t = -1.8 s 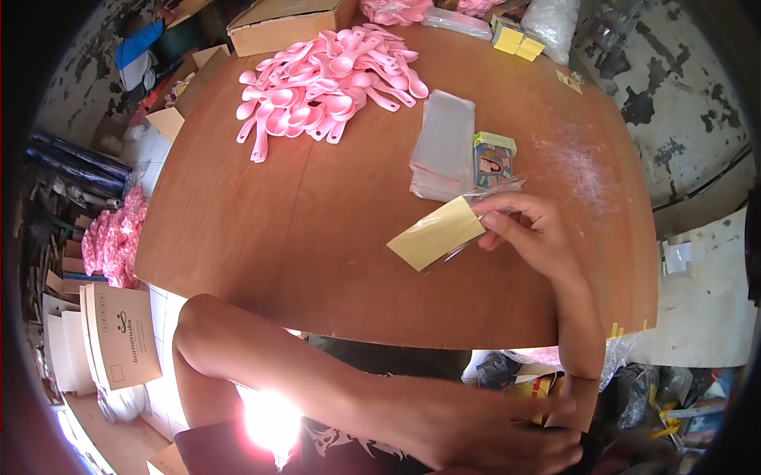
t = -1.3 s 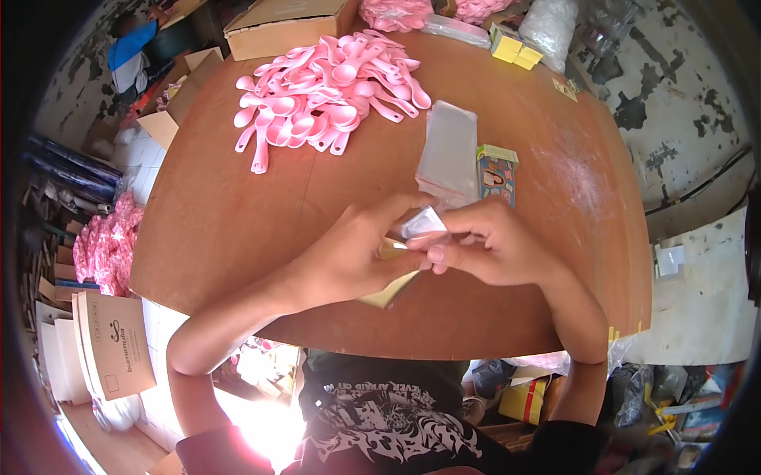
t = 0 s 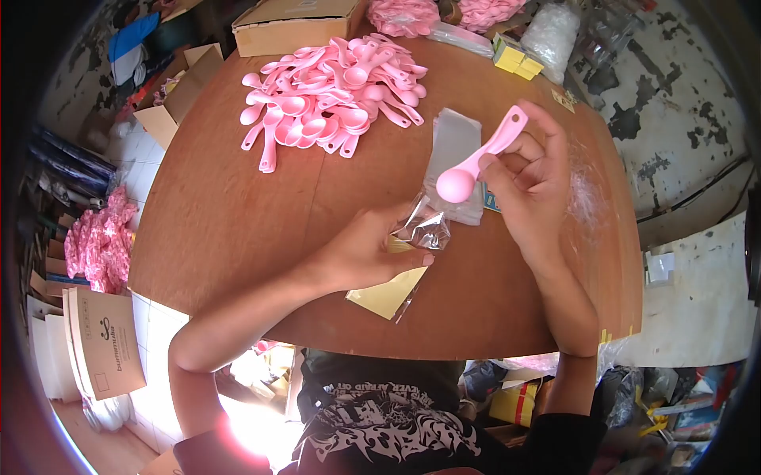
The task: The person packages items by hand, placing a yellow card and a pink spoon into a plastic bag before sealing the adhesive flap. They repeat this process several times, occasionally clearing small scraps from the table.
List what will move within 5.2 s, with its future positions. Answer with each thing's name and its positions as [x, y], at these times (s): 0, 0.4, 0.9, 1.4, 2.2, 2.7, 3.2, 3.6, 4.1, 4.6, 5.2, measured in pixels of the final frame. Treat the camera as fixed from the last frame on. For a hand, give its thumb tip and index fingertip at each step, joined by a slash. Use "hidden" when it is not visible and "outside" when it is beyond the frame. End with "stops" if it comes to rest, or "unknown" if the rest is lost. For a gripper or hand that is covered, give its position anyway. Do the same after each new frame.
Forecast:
clear plastic bag: [404, 255] [407, 251] [422, 248] [522, 145] [422, 298] [434, 305] [437, 259] [440, 257] [444, 266] [443, 268] [351, 404]
yellow card: [388, 289] [392, 281] [399, 286] [501, 163] [409, 328] [402, 337] [426, 298] [432, 294] [441, 280] [439, 283] hidden
pink plastic spoon: [482, 154] [430, 196] [428, 230] [509, 150] [417, 290] [418, 305] [423, 265] [428, 263] [438, 247] [435, 250] hidden
left hand: [431, 257]/[437, 215] [432, 244]/[434, 211] [433, 250]/[436, 210] [428, 236]/[423, 181] [432, 253]/[443, 238] [431, 276]/[449, 255] [426, 227]/[433, 204] [430, 231]/[435, 209] [425, 229]/[438, 222] [421, 237]/[432, 230] [327, 399]/[341, 386]
right hand: [484, 156]/[515, 100] [446, 181]/[459, 138] [464, 183]/[461, 159] [571, 119]/[584, 90] [450, 237]/[452, 233] [512, 235]/[519, 235] [554, 186]/[553, 176] [461, 247]/[452, 236] [478, 236]/[472, 232] [476, 245]/[470, 242] [547, 144]/[548, 131]

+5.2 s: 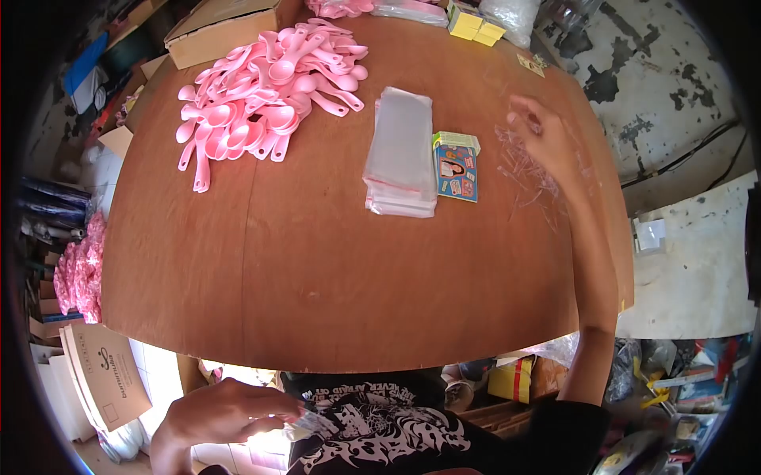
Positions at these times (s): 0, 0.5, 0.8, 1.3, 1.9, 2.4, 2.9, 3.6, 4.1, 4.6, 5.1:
left hand: [286, 422]/[297, 409] [218, 347]/[210, 338] [228, 342]/[219, 333] [250, 343]/[242, 332] [264, 366]/[256, 354] [271, 361]/[263, 342] [313, 407]/[316, 382] [388, 208]/[396, 179] [364, 215]/[371, 179] [365, 215]/[374, 182] [360, 217]/[371, 189]
right hand: [509, 114]/[510, 98] [492, 96]/[494, 84] [576, 122]/[559, 132] [487, 85]/[493, 70] [559, 110]/[556, 120] [617, 129]/[604, 128] [592, 140]/[590, 157] [434, 206]/[433, 193] [412, 221]/[412, 195] [418, 110]/[429, 97] [414, 216]/[410, 187]

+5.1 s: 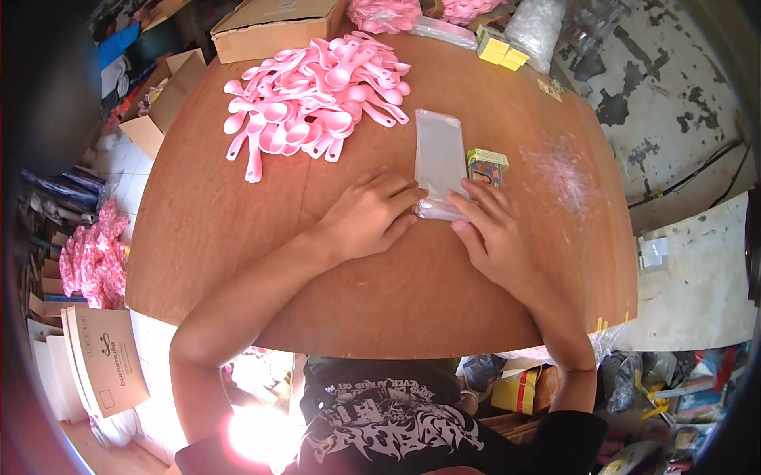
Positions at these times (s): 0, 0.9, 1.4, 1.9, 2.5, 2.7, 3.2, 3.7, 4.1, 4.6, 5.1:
clear plastic bag: hidden [441, 162] [444, 168] [427, 180] [417, 182] [418, 185] [404, 183] [428, 210] [467, 231] [465, 236] [458, 239]
yellow card: hidden [485, 176] [488, 182] [489, 183] [511, 175] [505, 182] [475, 198] [478, 209] [487, 224] [474, 232] [474, 236]
left hand: [411, 217]/[423, 193] [418, 210]/[433, 171] [414, 181]/[415, 179] [413, 175]/[414, 172] [416, 181]/[421, 171] [419, 189]/[427, 171] [426, 199]/[435, 179] [450, 210]/[458, 190] [496, 218]/[494, 197] [503, 205]/[498, 192] [508, 199]/[505, 185]
right hand: [459, 219]/[456, 194] [473, 207]/[473, 202] [499, 194]/[499, 182] [501, 197]/[500, 187] [542, 182]/[536, 175] [534, 190]/[528, 183] [510, 195]/[509, 189] [512, 199]/[511, 188] [531, 206]/[529, 192] [512, 218]/[504, 200] [514, 216]/[504, 200]

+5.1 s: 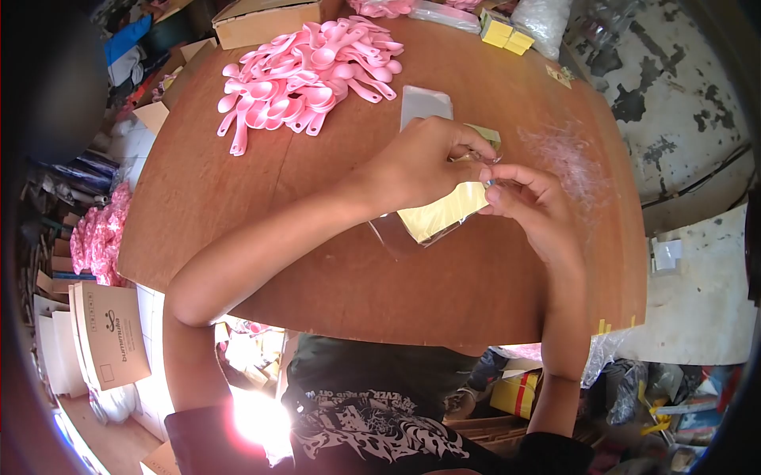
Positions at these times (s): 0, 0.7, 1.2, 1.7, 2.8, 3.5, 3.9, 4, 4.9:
clear plastic bag: [430, 211] [380, 247] [368, 239] [368, 251] [371, 253] [369, 250] [485, 54] [493, 53] [347, 280]
yellow card: [445, 207] [349, 268] [336, 262] [336, 268] [355, 281] [361, 286] [459, 77] [471, 74] [327, 302]
pink plastic spoon: hidden hidden [315, 95] [341, 144] [385, 194] [383, 217] [479, 60] [490, 61] [410, 171]
left hand: [485, 167]/[484, 154] [382, 247]/[403, 206] [366, 248]/[389, 218] [366, 257]/[386, 229] [378, 247]/[390, 211] [380, 249]/[390, 182] [367, 207]/[362, 147] [366, 203]/[361, 150] [370, 234]/[390, 215]
right hand: [491, 185]/[481, 168] [461, 128]/[458, 124] [336, 100]/[332, 94] [348, 154]/[349, 141] [406, 170]/[415, 146] [406, 184]/[406, 173] [538, 38]/[539, 24] [538, 25]/[537, 14] [388, 212]/[395, 210]

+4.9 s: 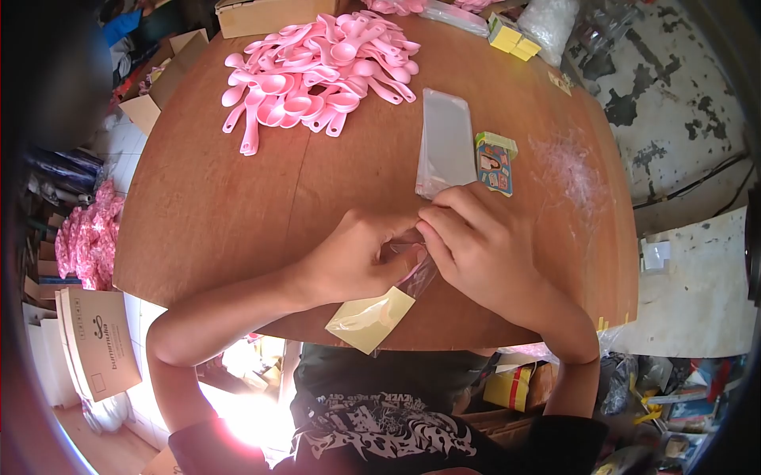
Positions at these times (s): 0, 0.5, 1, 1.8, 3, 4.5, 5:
clear plastic bag: [390, 294] [417, 252] [419, 238] [470, 231] [431, 250] hidden hidden
yellow card: [370, 318] [399, 291] [408, 281] [458, 275] [430, 269] hidden hidden
pink plastic spoon: [464, 188] [415, 249] [422, 237] [455, 242] [426, 233] hidden hidden
clear plastic bag: hidden hidden hidden hidden [460, 142] [456, 146] [466, 174]
left hand: [412, 246]/[431, 227] [403, 217]/[425, 195] [407, 202]/[415, 184] [432, 261]/[433, 176] [414, 201]/[427, 192] [313, 399]/[310, 379] [445, 189]/[458, 174]
right hand: [433, 225]/[443, 225] [578, 162]/[568, 161] [500, 176]/[497, 160] [506, 158]/[496, 156] [467, 206]/[459, 198] [462, 176]/[464, 176] [473, 199]/[475, 193]

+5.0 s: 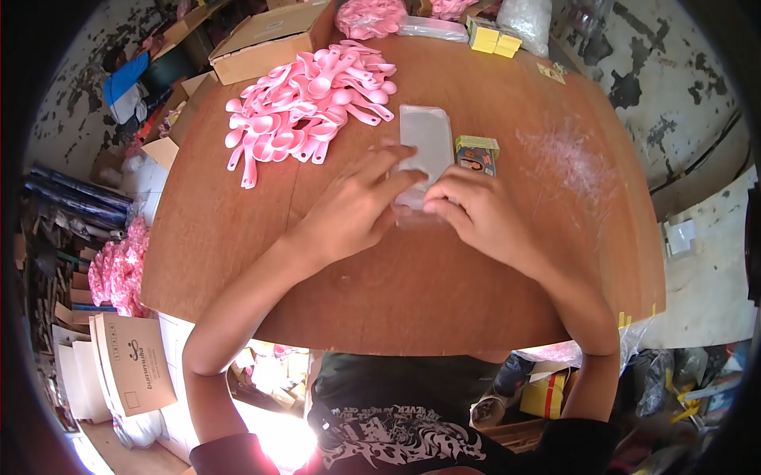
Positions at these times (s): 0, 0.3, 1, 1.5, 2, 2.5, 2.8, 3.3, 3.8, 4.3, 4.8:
clear plastic bag: [422, 178] [385, 202] [395, 228] [390, 231] [397, 244] [431, 231] [432, 238] [417, 255] [409, 262] [397, 250] [406, 250]
yellow card: [476, 159] [476, 166] [478, 167] [485, 162] [451, 212] [438, 225] [426, 244] [382, 278] [381, 283] [381, 265] [389, 270]
pink plastic spoon: [372, 106] [372, 106] [372, 106] [372, 106] [372, 106] [372, 106] [372, 106] [372, 106] [364, 104] [468, 128] [445, 204]
left hand: [403, 196]/[412, 179] [396, 200]/[401, 189] [410, 207]/[410, 206] [412, 210]/[414, 209] [426, 231]/[429, 228] [465, 205]/[462, 189] [478, 204]/[478, 181] [406, 272]/[415, 239] [399, 283]/[411, 260] [400, 258]/[410, 234] [414, 257]/[419, 230]
right hand: [435, 201]/[438, 195] [489, 183]/[489, 171] [491, 185]/[491, 173] [529, 158]/[523, 159] [486, 189]/[486, 188] [479, 204]/[472, 194] [474, 232]/[464, 219] [463, 161]/[456, 161] [377, 105]/[385, 103] [515, 106]/[499, 95] [472, 168]/[469, 151]

